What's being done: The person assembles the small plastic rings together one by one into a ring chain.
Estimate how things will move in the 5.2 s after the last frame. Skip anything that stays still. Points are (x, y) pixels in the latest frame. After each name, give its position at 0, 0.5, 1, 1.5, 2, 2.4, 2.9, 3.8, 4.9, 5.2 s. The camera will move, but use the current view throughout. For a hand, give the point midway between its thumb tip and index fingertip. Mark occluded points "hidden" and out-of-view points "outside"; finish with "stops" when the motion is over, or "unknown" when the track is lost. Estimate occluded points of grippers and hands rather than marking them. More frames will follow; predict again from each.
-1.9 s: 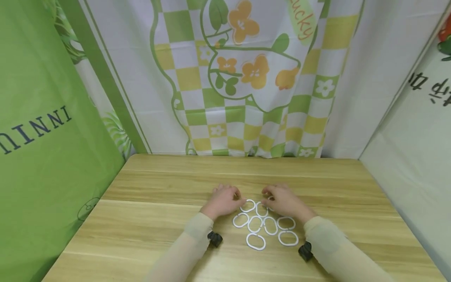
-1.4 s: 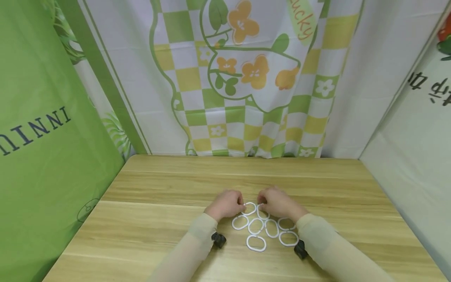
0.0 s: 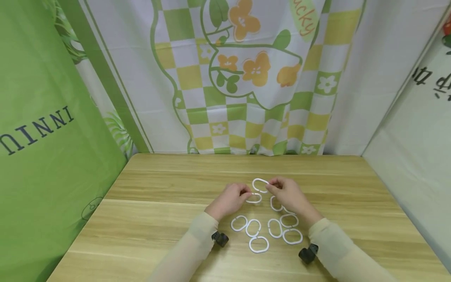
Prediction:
white plastic ring: (254, 198) (256, 195) (255, 194) (255, 191) (257, 190) (256, 191) (253, 191) (255, 190) (259, 199) (262, 205)
white plastic ring: (261, 186) (259, 185) (259, 185) (258, 186) (259, 184) (256, 187) (253, 183) (254, 184) (259, 191) (262, 195)
white plastic ring: (290, 208) (290, 208) (290, 208) (290, 208) (290, 208) (290, 208) (290, 208) (291, 205) (275, 195) (268, 194)
left hand: (255, 194) (257, 192) (256, 190) (255, 188) (255, 187) (252, 184) (251, 184) (250, 184) (255, 189) (258, 192)
right hand: (269, 185) (267, 186) (266, 187) (266, 190) (267, 187) (263, 189) (278, 182) (293, 198) (277, 187) (272, 186)

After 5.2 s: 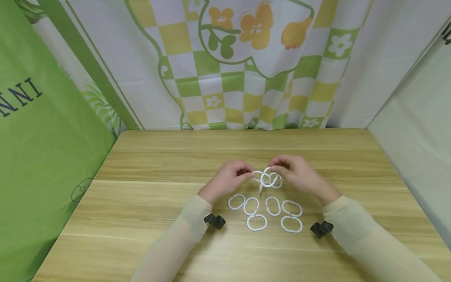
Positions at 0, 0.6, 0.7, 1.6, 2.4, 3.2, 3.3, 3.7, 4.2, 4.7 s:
white plastic ring: (261, 188) (261, 195) (263, 194) (256, 187) (252, 182) (254, 185) (256, 186) (254, 191) (256, 192) (265, 194)
white plastic ring: (261, 177) (265, 183) (266, 185) (256, 179) (254, 176) (257, 180) (259, 181) (259, 187) (265, 187) (264, 187)
white plastic ring: (268, 177) (266, 173) (266, 174) (261, 169) (259, 166) (263, 173) (264, 175) (265, 178) (271, 181) (265, 179)
white plastic ring: (273, 206) (273, 206) (273, 206) (273, 206) (273, 208) (270, 177) (270, 175) (271, 176) (270, 172) (265, 168)
right hand: (272, 167) (272, 165) (272, 165) (273, 175) (274, 200) (274, 170) (274, 168) (274, 169) (275, 166) (273, 163)

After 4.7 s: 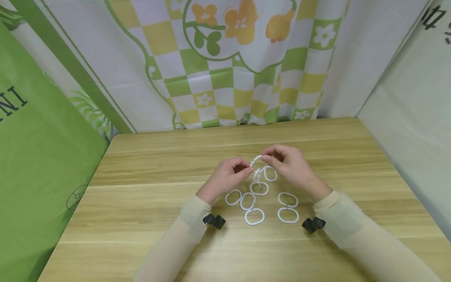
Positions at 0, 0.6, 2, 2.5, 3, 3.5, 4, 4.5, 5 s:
white plastic ring: (259, 163) (257, 164) (258, 167) (258, 171) (262, 173) (263, 174) (269, 175) (260, 174) (253, 172)
white plastic ring: (288, 200) (288, 200) (278, 188) (270, 174) (271, 170) (271, 170) (267, 164) (261, 162) (258, 162)
right hand: (265, 157) (276, 172) (277, 180) (272, 167) (273, 162) (274, 161) (272, 156) (269, 157) (272, 162)

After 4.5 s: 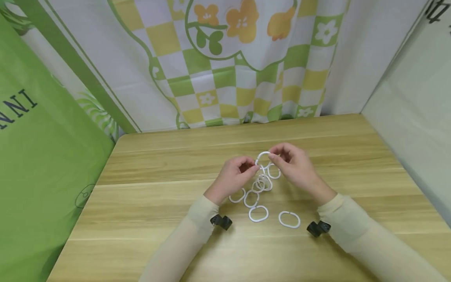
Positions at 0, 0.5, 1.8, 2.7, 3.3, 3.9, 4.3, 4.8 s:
white plastic ring: (264, 160) (261, 160) (260, 162) (259, 163) (264, 166) (259, 169) (257, 167) (255, 168)
white plastic ring: (273, 171) (273, 171) (274, 178) (270, 169) (266, 161) (262, 160) (258, 157) (259, 158)
left hand: (261, 167) (256, 163) (255, 164) (255, 167) (259, 170) (259, 169) (255, 165) (253, 161)
right hand: (271, 155) (275, 160) (271, 174) (270, 162) (269, 155) (267, 153) (268, 153) (270, 166)

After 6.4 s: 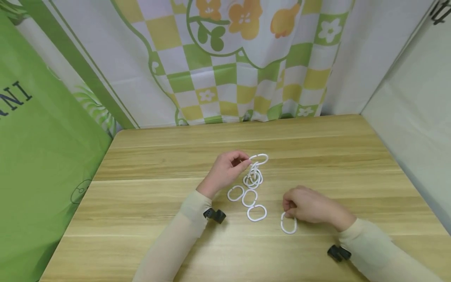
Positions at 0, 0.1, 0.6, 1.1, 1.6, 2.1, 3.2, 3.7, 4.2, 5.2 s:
white plastic ring: (259, 159) (259, 159) (264, 166) (265, 172) (267, 174) (269, 175) (249, 166) (224, 148) (200, 141) hidden
white plastic ring: (289, 222) (288, 221) (277, 192) (274, 174) (276, 172) (275, 172) (253, 159) (225, 136) (201, 129) (239, 158)
white plastic ring: (235, 193) (235, 193) (235, 193) (235, 193) (235, 193) (235, 193) (235, 193) (235, 193) (234, 193) (247, 179)
left hand: (253, 162) (253, 162) (258, 166) (262, 171) (263, 173) (263, 173) (248, 156) (221, 139) (198, 131) (237, 156)
right hand: (288, 211) (287, 209) (278, 184) (276, 168) (278, 164) (277, 163) (266, 166) (248, 181) (241, 187) (250, 170)

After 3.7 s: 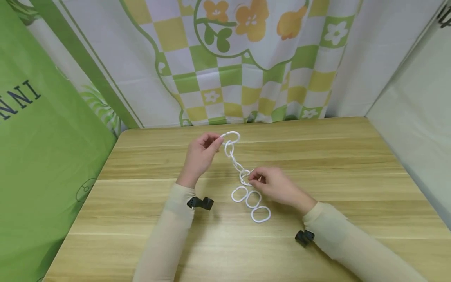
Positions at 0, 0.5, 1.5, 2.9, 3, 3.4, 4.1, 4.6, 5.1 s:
white plastic ring: (229, 149) (205, 141) hidden hidden hidden hidden hidden hidden hidden
white plastic ring: (230, 137) (206, 129) (244, 158) (254, 171) (253, 174) (253, 173) (246, 169) (248, 171) hidden
white plastic ring: (240, 193) (239, 193) (252, 180) (259, 171) (259, 168) (257, 164) (250, 160) (251, 161) (254, 163)
white plastic ring: (253, 199) (253, 199) (253, 199) (253, 199) (253, 199) (253, 199) (253, 199) (265, 210) (270, 186)
left hand: (226, 139) (204, 131) (242, 157) (252, 168) (252, 170) (253, 167) (247, 160) (248, 162) (251, 165)
right hand: (253, 182) (245, 187) (255, 171) (263, 162) (264, 161) (264, 158) (262, 185) (261, 204) (264, 179)

